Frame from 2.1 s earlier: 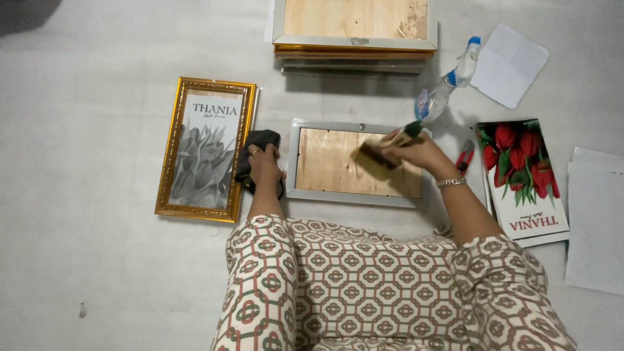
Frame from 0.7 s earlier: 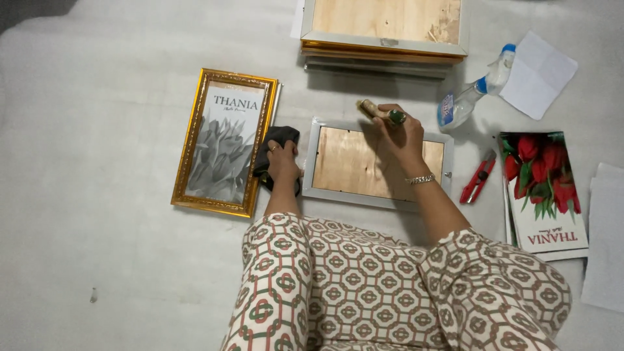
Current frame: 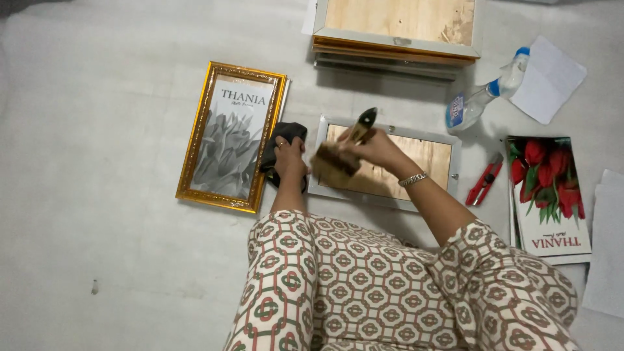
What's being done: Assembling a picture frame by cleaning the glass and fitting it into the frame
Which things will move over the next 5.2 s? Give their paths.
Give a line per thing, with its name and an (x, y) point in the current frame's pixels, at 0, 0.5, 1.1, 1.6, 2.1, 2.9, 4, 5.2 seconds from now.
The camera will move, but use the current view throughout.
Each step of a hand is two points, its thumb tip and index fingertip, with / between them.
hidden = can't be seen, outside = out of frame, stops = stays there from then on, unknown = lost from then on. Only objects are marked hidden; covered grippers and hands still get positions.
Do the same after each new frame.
wide wooden paintbrush with green tip: (347, 148) (351, 104) (491, 148) (360, 140) (452, 156) (482, 176) (476, 187) (435, 192)
right hand: (339, 151)/(340, 140) (343, 106)/(351, 95) (484, 142)/(491, 138) (353, 142)/(360, 136) (447, 162)/(451, 158) (475, 182)/(486, 180) (466, 192)/(478, 190) (442, 192)/(445, 188)

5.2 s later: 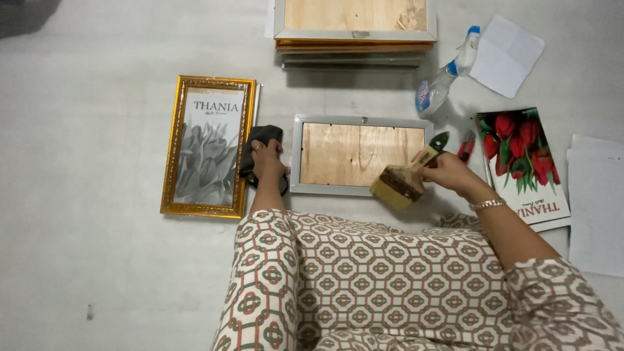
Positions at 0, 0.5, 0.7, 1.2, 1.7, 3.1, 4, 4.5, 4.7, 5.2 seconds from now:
wide wooden paintbrush with green tip: (409, 174) (398, 149) (389, 148) (354, 166) (365, 138) (314, 164) (402, 124) (409, 137) (340, 138) (352, 145)
right hand: (416, 172)/(419, 169) (403, 152)/(400, 140) (394, 146)/(394, 144) (360, 163)/(357, 153) (366, 144)/(364, 128) (317, 162)/(315, 152) (401, 126)/(411, 122) (402, 145)/(407, 129) (332, 147)/(336, 131) (346, 149)/(356, 140)

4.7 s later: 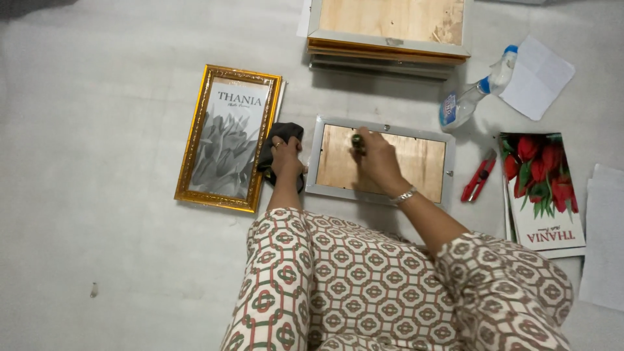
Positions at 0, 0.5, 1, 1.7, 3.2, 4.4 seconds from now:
wide wooden paintbrush with green tip: (361, 141) (373, 150) (453, 173) (369, 172) (471, 156) (470, 150)
red utility knife: (479, 176) (479, 176) (479, 176) (479, 176) (479, 176) (463, 184)
right hand: (352, 150)/(359, 135) (368, 153)/(378, 145) (441, 180)/(454, 169) (363, 176)/(372, 167) (471, 172)/(483, 167) (451, 180)/(447, 171)

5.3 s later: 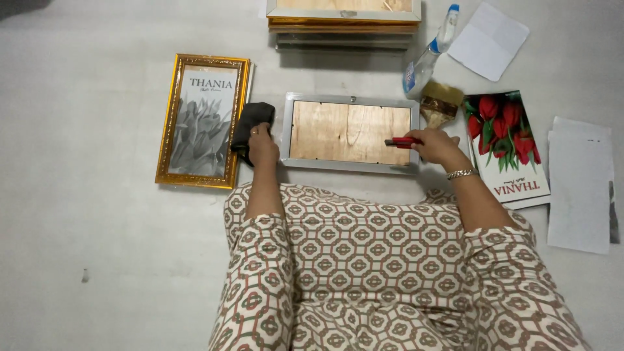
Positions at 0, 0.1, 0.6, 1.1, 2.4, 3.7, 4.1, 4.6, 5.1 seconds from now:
red utility knife: (409, 142) (410, 140) (407, 157) (398, 162) (408, 164) (412, 164) (411, 165) (435, 157) (410, 137)
left hand: (270, 141)/(268, 126) (269, 142)/(266, 128) (348, 174)/(355, 159) (342, 178)/(353, 166) (340, 171)/(354, 162) (342, 175)/(354, 163) (342, 168)/(356, 162) (342, 169)/(356, 163) (352, 167)/(352, 156)
right hand: (413, 144)/(406, 139) (413, 142)/(406, 136) (410, 159)/(406, 153) (402, 165)/(395, 159) (406, 153)/(413, 153) (412, 151)/(418, 152) (411, 152)/(417, 153) (430, 146)/(423, 150) (406, 142)/(408, 130)

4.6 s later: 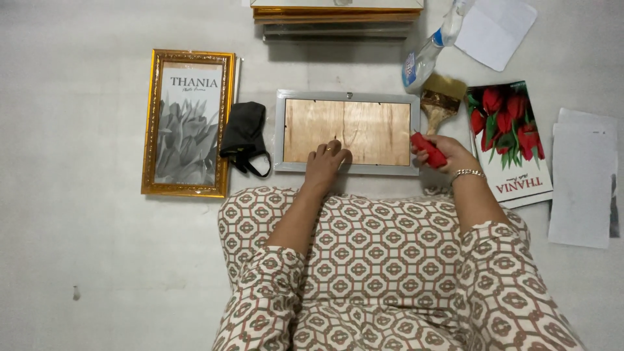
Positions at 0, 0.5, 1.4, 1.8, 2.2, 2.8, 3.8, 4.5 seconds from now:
red utility knife: (427, 149) (401, 129) (403, 111) (401, 110) (339, 116) (342, 113) (311, 134) (314, 133)
left hand: (333, 165)/(347, 158) (343, 163)/(342, 151) (336, 172)/(327, 140) (337, 172)/(328, 141) (340, 172)/(329, 140) (339, 172)/(328, 141) (294, 143)/(283, 127) (297, 137)/(284, 125)
right hand: (422, 138)/(415, 142) (398, 134)/(399, 123) (399, 111)/(401, 107) (396, 110)/(397, 108) (337, 121)/(334, 111) (335, 115)/(334, 107) (307, 145)/(301, 125) (310, 136)/(300, 124)

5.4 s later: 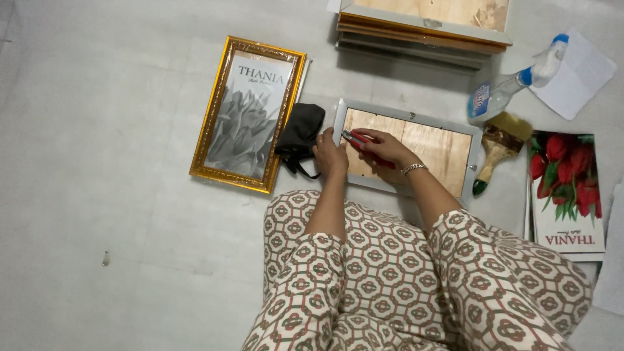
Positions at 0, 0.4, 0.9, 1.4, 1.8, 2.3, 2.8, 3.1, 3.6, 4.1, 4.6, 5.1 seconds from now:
red utility knife: (366, 146) (357, 147) (365, 151) (376, 155) (400, 165) (381, 167) (370, 171) (373, 173) (373, 174) (471, 178) (455, 162) (474, 167)
left hand: (344, 145)/(333, 130) (343, 146)/(333, 132) (341, 156)/(333, 149) (343, 149)/(331, 135) (353, 165)/(329, 130) (350, 170)/(327, 129) (351, 170)/(326, 129) (350, 167)/(326, 129) (350, 166)/(326, 129) (352, 167)/(325, 134) (350, 162)/(325, 133) (351, 161)/(324, 134)
right hand: (363, 147)/(353, 132) (345, 150)/(343, 137) (314, 136)/(327, 138) (386, 167)/(378, 146) (395, 170)/(401, 165) (377, 171)/(382, 167) (374, 176)/(373, 171) (373, 178)/(371, 170) (370, 180)/(373, 177) (463, 183)/(464, 163) (453, 173)/(452, 152) (460, 158)/(468, 161)

